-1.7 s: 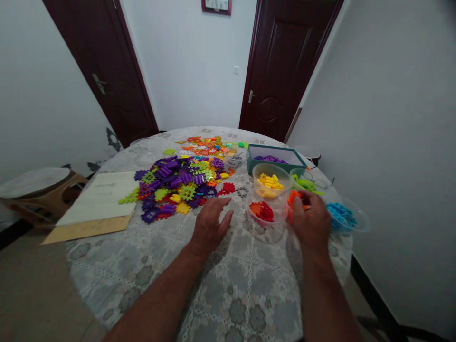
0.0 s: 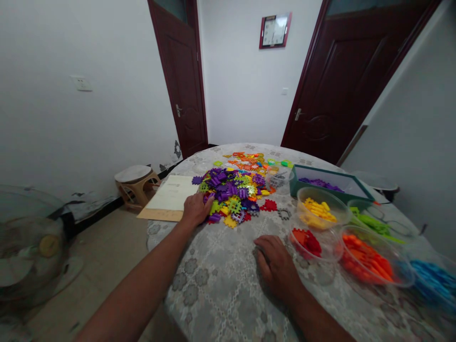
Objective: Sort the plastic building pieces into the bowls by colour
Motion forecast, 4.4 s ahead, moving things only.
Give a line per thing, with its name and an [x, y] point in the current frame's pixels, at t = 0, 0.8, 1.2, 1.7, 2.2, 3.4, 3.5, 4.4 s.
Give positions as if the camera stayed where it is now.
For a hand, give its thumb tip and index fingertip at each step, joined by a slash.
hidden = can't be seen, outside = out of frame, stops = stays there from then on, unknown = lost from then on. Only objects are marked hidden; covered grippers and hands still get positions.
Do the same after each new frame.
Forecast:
purple ridged piece: hidden [242, 236] [242, 236] hidden hidden [254, 252] [254, 259] [252, 268]
handful of mixed building pieces: hidden [240, 219] [246, 217] [249, 217] [248, 213] [252, 220] stops
left hand: [212, 197]/[206, 197] [235, 214]/[228, 205] [237, 206]/[232, 204] [241, 211]/[235, 207] [247, 211]/[241, 208] [246, 214]/[247, 213] stops
right hand: [261, 251]/[254, 245] [243, 246]/[251, 223] [241, 242]/[248, 221] [250, 235]/[250, 222] [254, 230]/[250, 218] [260, 221]/[260, 215] [257, 223]/[257, 216] [254, 230]/[251, 222]

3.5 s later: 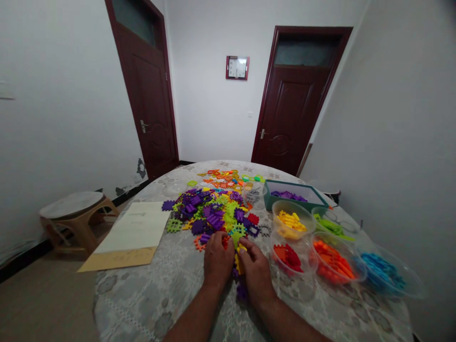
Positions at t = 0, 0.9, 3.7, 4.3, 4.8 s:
purple ridged piece: [242, 292] [240, 303] stops
left hand: [228, 239]/[229, 238] [228, 241]/[230, 240] [239, 236]/[235, 232] [248, 240]/[238, 237] [236, 236]/[232, 233]
right hand: [241, 248]/[239, 239] [238, 255]/[234, 247] [254, 225]/[248, 221] stops

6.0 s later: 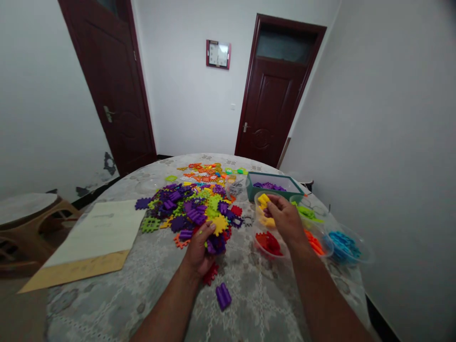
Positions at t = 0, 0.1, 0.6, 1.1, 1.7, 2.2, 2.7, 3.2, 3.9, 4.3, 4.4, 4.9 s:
yellow gear piece: [220, 224] [218, 225] [222, 224] [226, 228] [276, 201] [272, 205] hidden hidden hidden hidden hidden hidden
purple lattice piece: hidden hidden hidden hidden hidden hidden [225, 238] [235, 229] [277, 175] hidden hidden hidden
orange toothed ring piece: hidden hidden hidden hidden hidden hidden hidden hidden [227, 233] [231, 236] [231, 235] [246, 231]
left hand: [216, 226]/[213, 221] [217, 226]/[214, 222] [220, 227]/[218, 225] [224, 228]/[223, 227] [222, 233]/[220, 225] [221, 231]/[219, 225] [221, 229]/[217, 228] [218, 227]/[213, 224] [221, 232]/[219, 221] [223, 232]/[221, 224] [224, 233]/[223, 225] [223, 230]/[219, 224]
right hand: [265, 201]/[263, 196] [274, 199]/[272, 195] [284, 201]/[281, 195] [230, 232]/[227, 220] [281, 203]/[277, 193] [287, 206]/[284, 193] [237, 238]/[232, 229] [244, 231]/[236, 221] [284, 184]/[281, 177] [244, 221]/[240, 215] [235, 233]/[231, 225] [252, 229]/[248, 224]

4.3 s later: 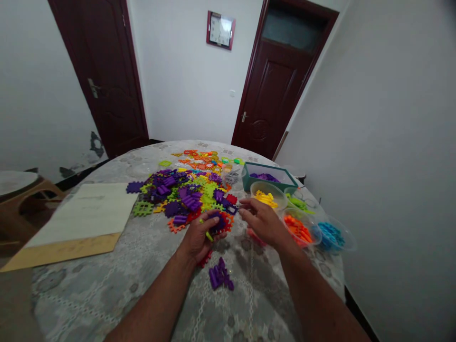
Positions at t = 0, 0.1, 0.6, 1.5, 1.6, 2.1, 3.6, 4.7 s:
orange toothed ring piece: [227, 222] [227, 222] [243, 218] hidden hidden hidden hidden hidden
red toothed piece: hidden hidden [225, 221] [233, 225] [234, 226] [264, 230] hidden hidden
purple square window piece: [218, 224] [218, 224] [218, 221] [223, 224] [225, 226] [226, 223] [269, 215] hidden
lime green toothed piece: [209, 236] [210, 235] [209, 234] [211, 237] [212, 237] [212, 237] [222, 226] [238, 224]
left hand: [219, 219]/[218, 211] [221, 219]/[219, 212] [219, 217]/[216, 211] [226, 220]/[221, 216] [227, 220]/[223, 217] [225, 220]/[222, 216] [227, 224]/[224, 216] [236, 229]/[232, 214]
right hand: [242, 209]/[238, 203] [233, 220]/[228, 212] [249, 217]/[245, 212] [249, 229]/[244, 216] [240, 232]/[234, 218] [274, 217]/[268, 210] [279, 217]/[274, 211] [243, 222]/[238, 215]

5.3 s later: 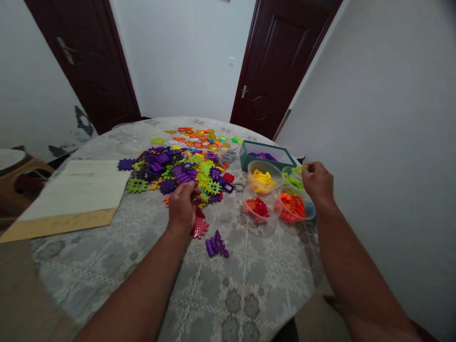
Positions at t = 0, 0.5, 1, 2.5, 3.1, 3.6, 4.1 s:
large handful of mixed building pieces: hidden hidden hidden [195, 182] [199, 190] [202, 197] [204, 198]
left hand: [196, 183]/[197, 185] [186, 181]/[190, 185] [192, 183]/[195, 186] [178, 182]/[173, 179] [200, 195]/[186, 184] [200, 192]/[194, 187] [204, 192]/[202, 187]
right hand: [305, 170]/[306, 165] [210, 261]/[209, 234] [223, 244]/[219, 242] unknown

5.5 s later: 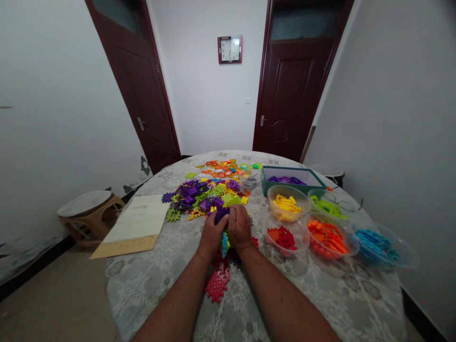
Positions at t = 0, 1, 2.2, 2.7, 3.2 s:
large handful of mixed building pieces: [227, 224] [223, 220] [218, 221] [215, 220] [213, 219]
purple gear piece: hidden hidden [220, 208] [230, 201] [235, 223]
left hand: [227, 215]/[225, 211] [213, 210]/[211, 207] [211, 209]/[213, 206] unknown
right hand: [232, 210]/[227, 210] [245, 204]/[239, 200] [225, 206]/[226, 202] [233, 204]/[238, 201] [241, 216]/[236, 212]

